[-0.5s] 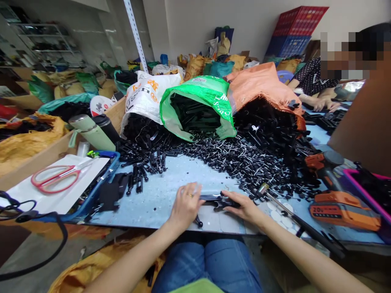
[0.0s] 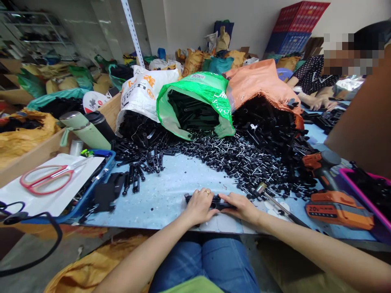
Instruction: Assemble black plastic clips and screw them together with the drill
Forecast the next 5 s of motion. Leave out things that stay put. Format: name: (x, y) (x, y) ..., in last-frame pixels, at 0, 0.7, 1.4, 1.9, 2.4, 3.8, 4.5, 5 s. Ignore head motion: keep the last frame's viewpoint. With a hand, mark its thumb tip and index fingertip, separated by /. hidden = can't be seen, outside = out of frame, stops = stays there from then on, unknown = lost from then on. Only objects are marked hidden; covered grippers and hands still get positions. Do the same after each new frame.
black plastic clip assembly: (211, 201) (213, 203) (203, 206) (213, 212) (206, 192) (192, 169) stops
black plastic clip body: hidden hidden hidden hidden hidden (205, 194) (210, 202) (204, 197)
left hand: (228, 214)/(223, 200) (226, 216)/(222, 204) (204, 215)/(203, 220) (223, 215)/(212, 214) (211, 204)/(210, 184) (183, 189)/(193, 188) (206, 198)/(208, 188) (205, 198)/(207, 185)
right hand: (234, 212)/(228, 197) (235, 214)/(227, 199) (200, 209)/(194, 201) (241, 222)/(250, 220) (204, 165)/(203, 159) (220, 200)/(219, 186) (216, 198)/(211, 185) (211, 205)/(210, 186)

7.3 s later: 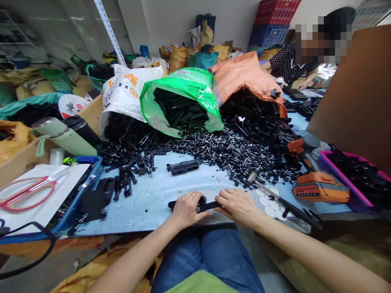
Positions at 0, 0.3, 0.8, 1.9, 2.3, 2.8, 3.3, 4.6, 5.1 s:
black plastic clip body: (186, 203) (198, 197) (198, 197) (199, 198) (207, 200) (208, 200) (211, 234) (183, 173) (183, 173)
black ball-end clip arm: (181, 211) (181, 211) (181, 211) (182, 220) hidden hidden hidden hidden hidden
black forked clip arm: (214, 205) (220, 202) (222, 204) (222, 204) (218, 204) (218, 203) (225, 228) hidden hidden
black ball-end clip arm: hidden hidden hidden hidden hidden hidden hidden (143, 136) (173, 182)
left hand: (222, 219)/(214, 200) (200, 159)/(201, 156) (189, 171)/(189, 168) (191, 202)/(196, 195) (215, 214)/(212, 195) (222, 212)/(216, 197) (200, 231)/(212, 238) (156, 138)/(152, 136) (183, 185)/(185, 177)
right hand: (225, 211)/(230, 206) (232, 208)/(233, 202) (218, 167)/(217, 166) (224, 197)/(221, 196) (227, 212)/(222, 196) (229, 209)/(221, 196) (230, 220)/(221, 226) unknown

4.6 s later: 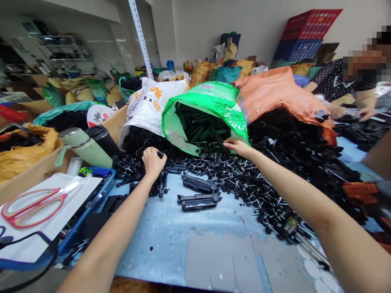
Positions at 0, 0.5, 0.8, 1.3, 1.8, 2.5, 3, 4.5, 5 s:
black plastic clip body: hidden (229, 242) (221, 242) (233, 251) (230, 259) (232, 257) (224, 246) (214, 254) (212, 255)
black ball-end clip arm: (159, 155) (188, 226) (198, 247) (201, 250) (207, 255) (217, 246) hidden hidden hidden
black forked clip arm: hidden hidden hidden hidden hidden hidden (274, 148) (251, 278) (252, 277)
left hand: (173, 157)/(169, 154) (201, 236)/(204, 221) (214, 260)/(217, 241) (217, 263)/(219, 238) (225, 272)/(229, 246) (228, 263)/(235, 235) (232, 255)/(242, 241) outside/(253, 264) outside/(252, 266)

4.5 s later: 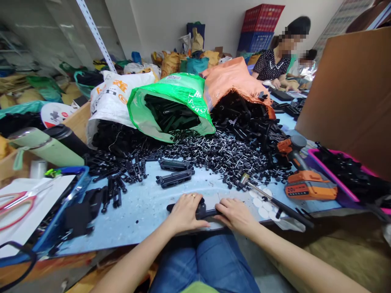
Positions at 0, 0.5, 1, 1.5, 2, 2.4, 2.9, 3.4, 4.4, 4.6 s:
black plastic clip body: (186, 206) (185, 207) (199, 203) (197, 204) (197, 204) (202, 206) (206, 209) (207, 259) (184, 180) (177, 183)
black forked clip arm: (213, 212) (211, 209) (226, 209) (226, 209) (226, 209) (213, 214) (216, 212) (223, 253) hidden hidden
left hand: (220, 227)/(213, 203) (218, 220)/(212, 205) (214, 169)/(216, 171) (184, 200)/(185, 203) (191, 208)/(193, 202) (222, 223)/(218, 201) (224, 222)/(220, 205) (195, 250)/(199, 247) (180, 170)/(175, 157) (159, 149)/(154, 144)
right hand: (225, 219)/(228, 214) (224, 214)/(227, 209) (234, 188)/(233, 183) (229, 176)/(231, 174) (221, 206)/(221, 206) (222, 208)/(218, 204) (229, 219)/(221, 206) (227, 265)/(224, 246) (195, 124)/(193, 120) (196, 123)/(192, 119)

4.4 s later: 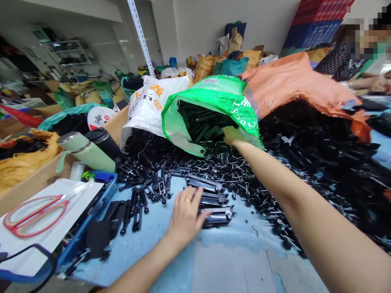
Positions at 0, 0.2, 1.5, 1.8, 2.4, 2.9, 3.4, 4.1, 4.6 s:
black plastic clip body: (215, 216) (205, 218) stops
black plastic clip body: hidden hidden outside outside outside outside outside (223, 290) (244, 288)
left hand: (216, 211)/(210, 190) (189, 170)/(184, 161) outside/(236, 275) outside outside/(255, 285) (262, 289)/(251, 250) outside outside (260, 202)/(261, 204)
right hand: (234, 139)/(231, 133) (234, 137)/(229, 132) outside/(235, 264) outside/(240, 283) (338, 187)/(352, 183) outside/(374, 261) outside outside outside/(315, 282)

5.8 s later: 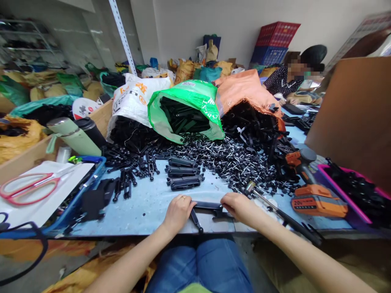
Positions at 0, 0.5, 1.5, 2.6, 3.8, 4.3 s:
black plastic clip body: (207, 206) (209, 206) (216, 211) (190, 186) (174, 193) (174, 193)
black ball-end clip arm: (196, 221) (201, 224) (211, 231) hidden hidden hidden
black forked clip arm: (223, 215) (222, 207) (234, 218) hidden hidden hidden
black plastic clip body: hidden hidden hidden hidden (200, 200) (210, 200)
black ball-end clip arm: hidden hidden hidden hidden (185, 189) (197, 201)
left hand: (203, 204)/(200, 207) (231, 225)/(228, 204) (225, 222)/(222, 212) (197, 188)/(192, 174) (196, 191)/(198, 181) (206, 210)/(210, 194)
right hand: (234, 207)/(232, 211) (232, 207)/(228, 205) (239, 226)/(248, 218) (206, 131)/(205, 129) (207, 186)/(202, 180) (219, 209)/(214, 191)

